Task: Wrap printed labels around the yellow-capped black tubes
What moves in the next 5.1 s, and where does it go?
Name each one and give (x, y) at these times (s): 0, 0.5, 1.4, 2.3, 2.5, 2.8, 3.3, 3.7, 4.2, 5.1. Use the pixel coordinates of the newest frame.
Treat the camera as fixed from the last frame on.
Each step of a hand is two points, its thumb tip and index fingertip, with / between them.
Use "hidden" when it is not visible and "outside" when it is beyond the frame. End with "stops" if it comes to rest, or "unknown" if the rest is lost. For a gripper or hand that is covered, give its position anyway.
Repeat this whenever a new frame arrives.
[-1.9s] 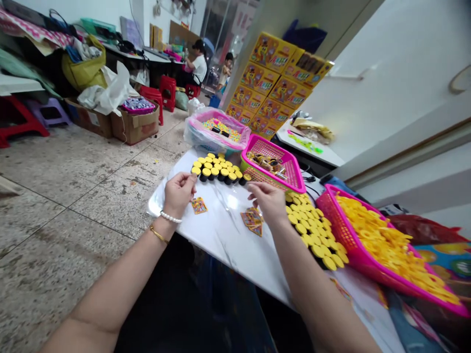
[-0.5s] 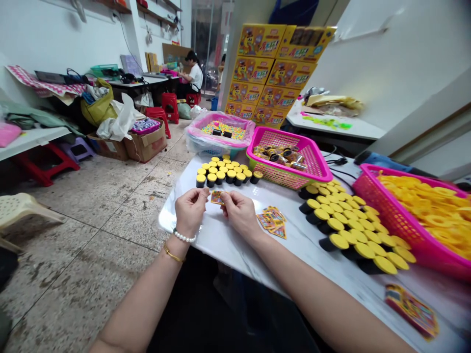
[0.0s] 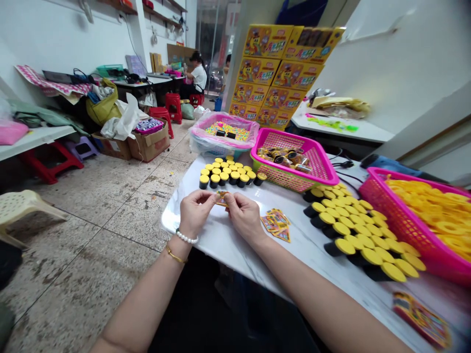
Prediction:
printed yellow label sleeve: (222, 198) (221, 196) (216, 198) (191, 188) (196, 191) (191, 187) (199, 187) (199, 186) (200, 189) (241, 192)
yellow-capped black tube: hidden hidden hidden hidden hidden hidden (223, 171) (214, 180) (213, 188) (249, 196)
left hand: (219, 193)/(216, 197) (222, 195)/(214, 196) (221, 199)/(211, 200) (195, 187)/(197, 188) (197, 186)/(198, 188) (192, 183)/(193, 185) (198, 186)/(198, 187) (196, 184)/(196, 187) (197, 184)/(196, 189) (251, 196)/(248, 193)
right hand: (227, 192)/(227, 208) (221, 197)/(221, 204) (225, 193)/(226, 205) (203, 182)/(200, 182) (213, 182)/(206, 174) (207, 188)/(201, 182) (225, 171)/(226, 168) (215, 180)/(219, 179) (211, 194)/(218, 186) (248, 200)/(251, 192)

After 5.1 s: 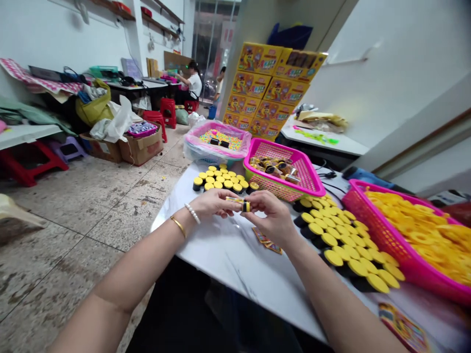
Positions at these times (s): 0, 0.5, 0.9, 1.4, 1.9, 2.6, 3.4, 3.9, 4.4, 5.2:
yellow-capped black tube: (252, 187) (252, 187) (252, 187) (252, 187) (252, 187) (252, 187) (252, 187) (252, 187) (256, 190) (253, 199)
left hand: (245, 207)/(241, 203) (243, 204)/(241, 202) (240, 195)/(234, 200) (241, 199)/(234, 202) (238, 195)/(232, 199) (242, 200)/(230, 208) (237, 194)/(235, 210) (244, 207)/(234, 215) (243, 213)/(235, 218) (247, 212)/(238, 216)
right hand: (241, 210)/(244, 202) (238, 212)/(239, 203) (242, 210)/(244, 203) (237, 213)/(240, 204) (237, 209)/(241, 202) (242, 204)/(236, 203) (233, 215)/(234, 205) (266, 193)/(266, 196) (251, 192)/(252, 184) (248, 218)/(245, 221)

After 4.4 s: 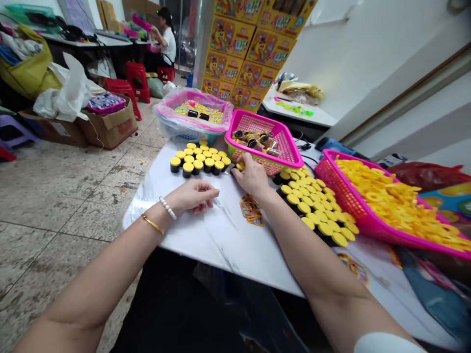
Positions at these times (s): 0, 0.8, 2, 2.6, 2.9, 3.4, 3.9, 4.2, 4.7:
printed yellow label sleeve: hidden (223, 204) (218, 188) (214, 187) (213, 179) (213, 182) (215, 182) (211, 185) (216, 180)
yellow-capped black tube: (238, 169) (235, 178) (235, 178) (236, 178) (235, 177) (225, 186) (224, 183) (217, 186) (220, 180)
left hand: (224, 194)/(216, 200) (228, 193)/(219, 198) (226, 184)/(218, 186) (215, 184)/(215, 184) (206, 177)/(210, 176) (211, 177)/(210, 179) (223, 181)/(215, 182) (226, 191)/(219, 190) (229, 190)/(223, 183)
right hand: (232, 171)/(234, 162) (229, 199)/(226, 202) (222, 183)/(226, 199) (235, 180)/(241, 176) (238, 180)/(237, 173) (222, 191)/(226, 180) (222, 191)/(224, 177) (219, 195)/(221, 180) (220, 191)/(223, 183)

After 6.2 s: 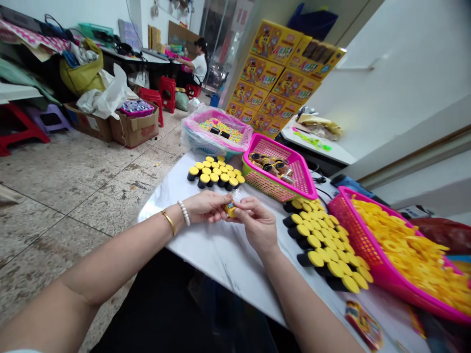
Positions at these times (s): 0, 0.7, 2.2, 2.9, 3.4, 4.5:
left hand: (239, 193)/(234, 210) (244, 208)/(234, 213) (236, 202)/(226, 201) (243, 195)/(234, 198) (231, 196)/(226, 199) (233, 192)/(226, 195)
right hand: (238, 207)/(239, 204) (253, 226)/(255, 225) (241, 200)/(239, 194) (241, 198)/(239, 215) (236, 199)/(241, 212) (234, 195)/(231, 200)

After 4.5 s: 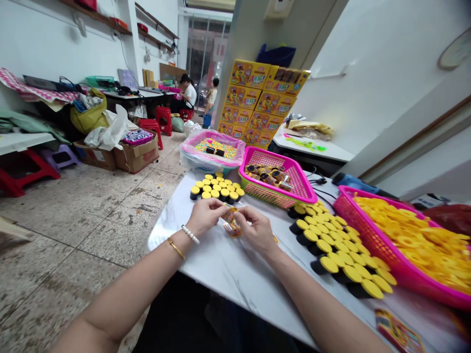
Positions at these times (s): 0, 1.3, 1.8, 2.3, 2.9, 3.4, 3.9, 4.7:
printed yellow label sleeve: (232, 211) (223, 203) (224, 205) (222, 205) (221, 204) (227, 202) (229, 209) (224, 206)
left hand: (234, 207)/(227, 211) (219, 198)/(218, 199) (221, 201)/(221, 202) (221, 200)/(218, 204) (217, 199)/(219, 201) (223, 195)/(220, 200) (235, 204)/(231, 207) (236, 205)/(228, 208)
right hand: (235, 210)/(233, 215) (238, 201)/(240, 202) (237, 201)/(242, 203) (237, 197)/(239, 204) (233, 208)/(238, 206) (233, 209)/(240, 204) (231, 216)/(234, 203) (229, 213)/(229, 205)

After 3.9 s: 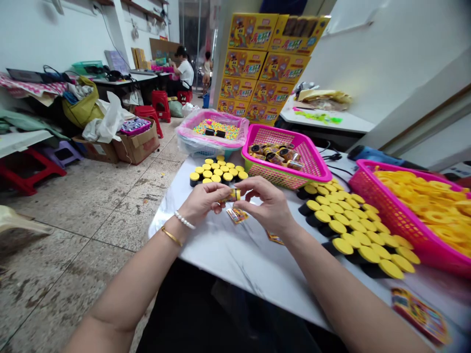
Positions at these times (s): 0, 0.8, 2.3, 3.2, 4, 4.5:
printed yellow label sleeve: (237, 214) (237, 214) (237, 214) (233, 210) (233, 205) (245, 190)
left hand: (235, 189)/(232, 193) (237, 190)/(228, 194) (230, 183)/(229, 196) (233, 204)/(227, 212) (222, 202)/(225, 210) (225, 180)/(222, 191)
right hand: (232, 202)/(234, 188) (230, 199)/(230, 191) (267, 172)/(277, 155) (234, 204)/(237, 199) (231, 198)/(235, 201) (245, 179)/(244, 195)

